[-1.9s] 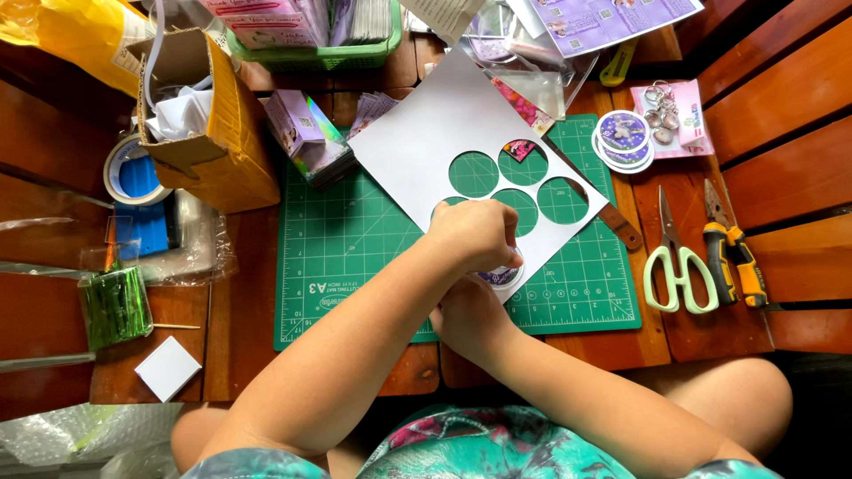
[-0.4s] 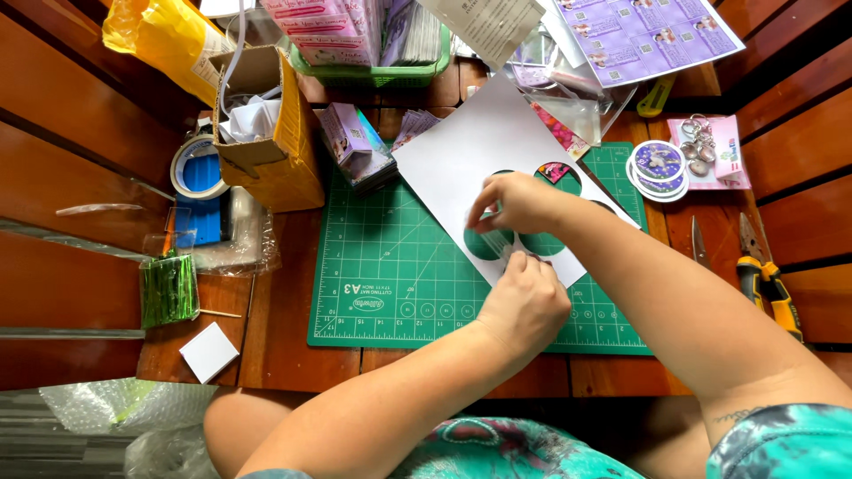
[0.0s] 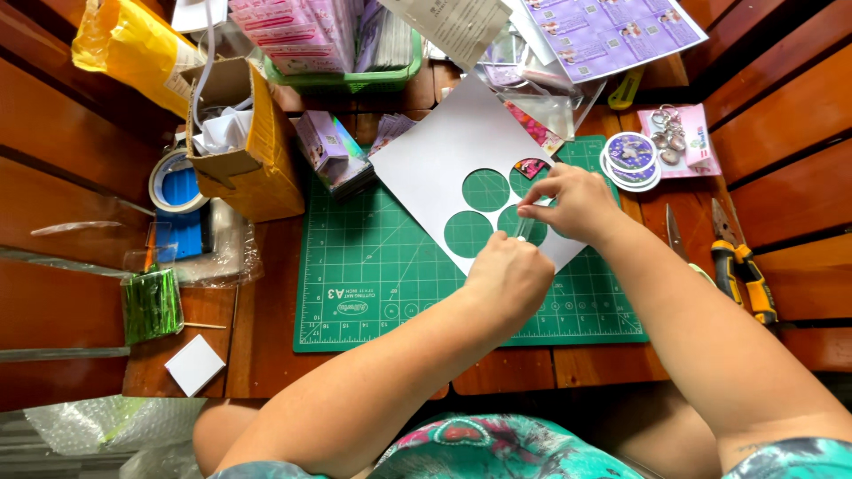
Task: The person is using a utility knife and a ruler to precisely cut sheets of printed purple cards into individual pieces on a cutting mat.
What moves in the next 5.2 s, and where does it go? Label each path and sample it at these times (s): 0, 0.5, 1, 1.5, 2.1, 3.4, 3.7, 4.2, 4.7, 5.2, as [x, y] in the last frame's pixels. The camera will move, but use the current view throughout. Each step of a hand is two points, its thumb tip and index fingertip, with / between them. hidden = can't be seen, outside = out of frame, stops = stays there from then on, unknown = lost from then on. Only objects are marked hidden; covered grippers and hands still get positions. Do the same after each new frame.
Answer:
clear plastic circle cutter: [519, 234] [555, 276] [517, 307] [474, 283] [358, 283] [352, 277] stops
white sheet with circular holes: [477, 176] [477, 176] [477, 176] [477, 176] [491, 189] [483, 188] [483, 187] [619, 123] [611, 146] [687, 278]
left hand: [522, 268]/[525, 277] [518, 271]/[521, 280] [519, 281]/[514, 245] [475, 258]/[478, 228] [349, 254]/[343, 232] [483, 293]/[458, 254] [485, 293]/[452, 243] [469, 240]/[439, 198] [574, 140]/[597, 148] [618, 231]/[645, 213]
right hand: [520, 215]/[525, 207] [573, 272]/[584, 276] [531, 354]/[540, 369] [580, 303]/[578, 287] [586, 228]/[610, 189] [526, 172]/[545, 141] [535, 173]/[533, 159] [687, 156]/[707, 126] [584, 228]/[577, 218] [703, 252]/[638, 199]

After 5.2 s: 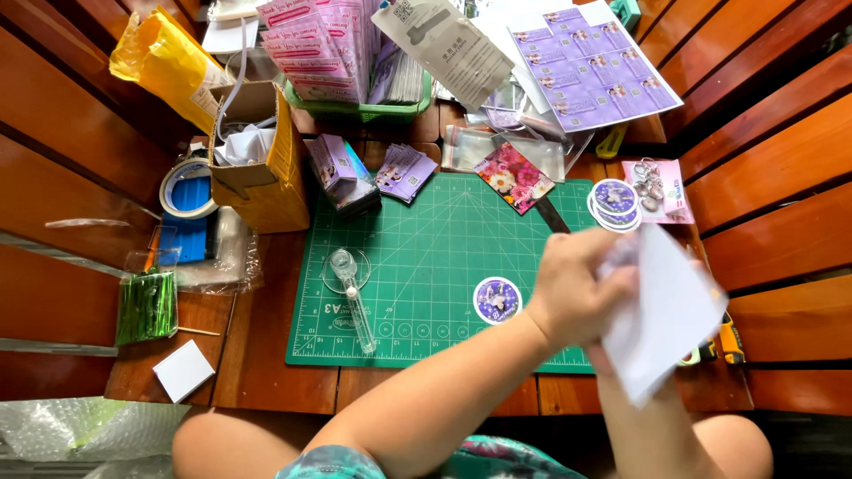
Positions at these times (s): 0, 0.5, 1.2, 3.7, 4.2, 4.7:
clear plastic circle cutter: [353, 294] [353, 294] [353, 294] [353, 294] [348, 291] [436, 257]
white sheet with circular holes: [662, 309] [662, 321] [790, 365] hidden hidden hidden
left hand: [602, 263]/[627, 249] [671, 282]/[625, 247] [721, 305]/[752, 317] [426, 278]/[427, 271] [344, 267]/[329, 252] [392, 261]/[375, 254]
right hand: [675, 285]/[621, 237] [680, 302]/[688, 269] [715, 361]/[721, 333] unknown

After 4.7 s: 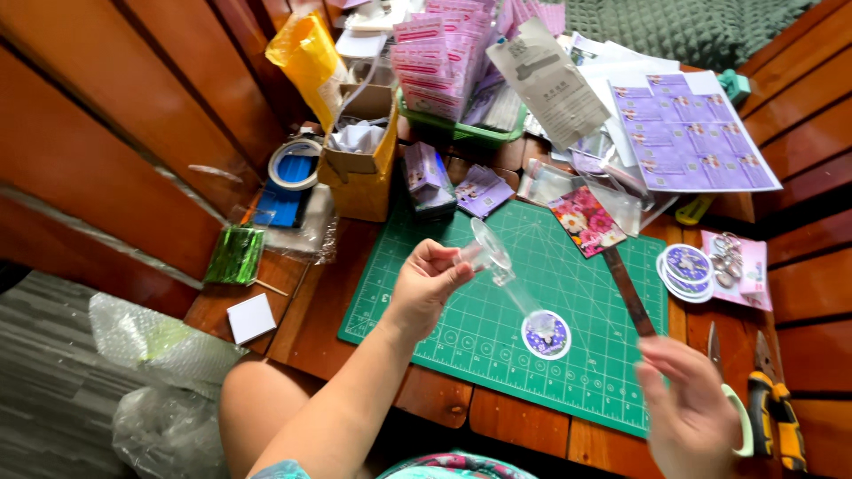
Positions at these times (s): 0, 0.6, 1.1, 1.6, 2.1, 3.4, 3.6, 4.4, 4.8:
clear plastic circle cutter: [505, 275] [594, 313] [671, 373] [712, 304] [581, 278] [608, 317] [611, 320] [606, 324] [606, 328]
clear sleeve with instruction card: [549, 85] [549, 85] [560, 86] [533, 78] [524, 137] [510, 205] [514, 203] [513, 219] [513, 222]
left hand: [466, 268]/[451, 258] [551, 253]/[549, 240] [584, 132]/[574, 143] [557, 155]/[556, 127] [516, 196]/[525, 179] [477, 163]/[442, 137] [482, 162]/[448, 134] [475, 177]/[448, 158] [480, 176]/[451, 154]
right hand: [663, 357]/[666, 350] [614, 360]/[611, 343] [683, 413]/[695, 392] [714, 356]/[721, 337] [593, 325]/[607, 288] [731, 356]/[657, 334] [737, 356]/[658, 337] [706, 351]/[648, 342] [710, 352]/[652, 344]

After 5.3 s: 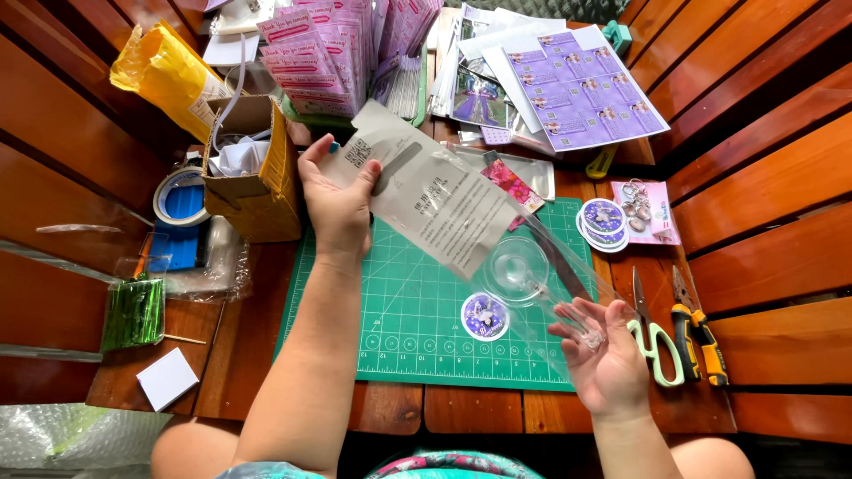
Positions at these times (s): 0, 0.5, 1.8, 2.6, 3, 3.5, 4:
clear sleeve with instruction card: [426, 193] [465, 222] [521, 267] [488, 264] [412, 270] [406, 287] [406, 291]
bright pink tool in clear wrapper: hidden hidden hidden hidden [504, 147] [504, 147] [491, 131]
left hand: [375, 161]/[330, 140] [420, 186]/[380, 155] [466, 231]/[442, 213] [484, 282]/[469, 270] [403, 287]/[390, 269] [401, 304]/[387, 287] [402, 312]/[387, 287]
right hand: [619, 303]/[577, 304] [605, 303]/[564, 304] [588, 300]/[577, 282] [536, 314]/[532, 289] [523, 328]/[505, 323] [507, 254]/[507, 246] [497, 165]/[499, 148]

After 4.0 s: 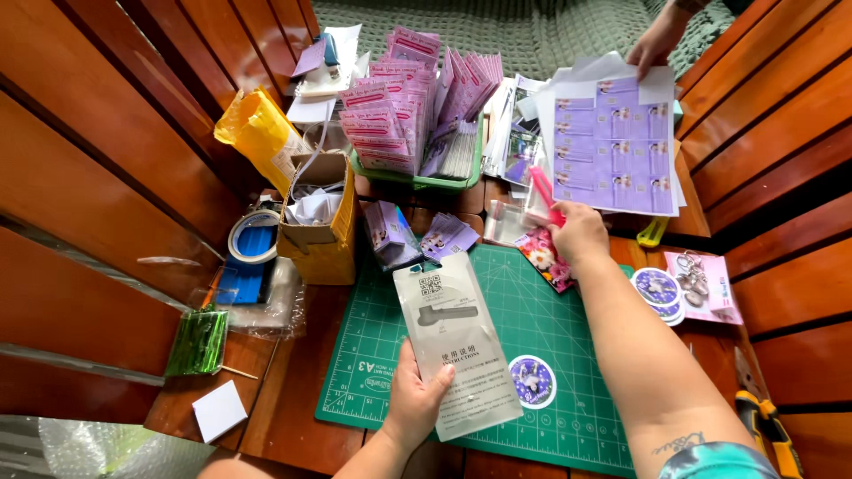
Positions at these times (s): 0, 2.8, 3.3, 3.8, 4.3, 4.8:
right hand: [548, 226]/[550, 209] [586, 410]/[580, 398] [598, 396]/[594, 386] [585, 279]/[587, 268] [542, 228]/[549, 222] [560, 238]/[584, 233]

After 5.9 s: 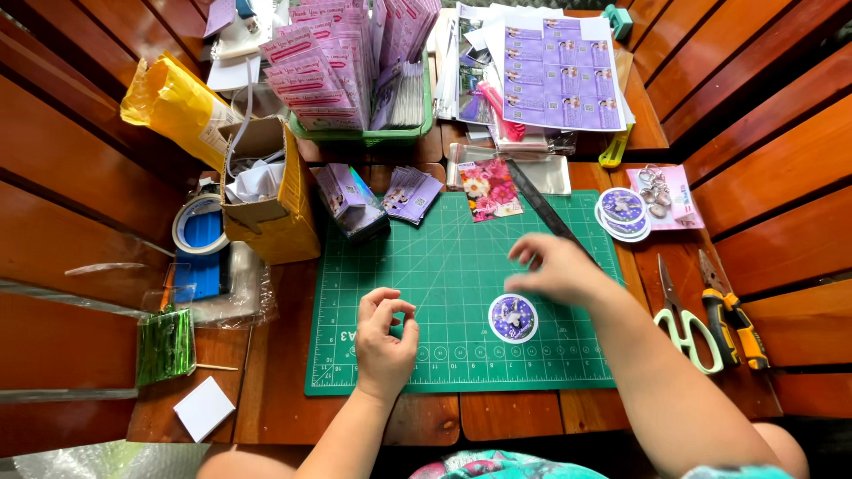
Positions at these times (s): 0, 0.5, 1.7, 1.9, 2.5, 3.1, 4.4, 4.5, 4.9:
round purple sticker: [513, 318] [512, 318] [516, 320] [516, 321] [538, 377] [548, 390] [623, 221] [623, 224] [631, 228]
stack of round purple stickers: [622, 213] [622, 213] [622, 213] [622, 213] [622, 213] [622, 213] [622, 213] [627, 229] [632, 234]
right hand: [505, 273]/[512, 253] [519, 353]/[508, 303] [534, 359]/[507, 306] [528, 355]/[506, 300] [543, 416]/[530, 360] [534, 415]/[535, 359] [625, 245]/[608, 199] [625, 246]/[614, 203] [645, 238]/[635, 229]

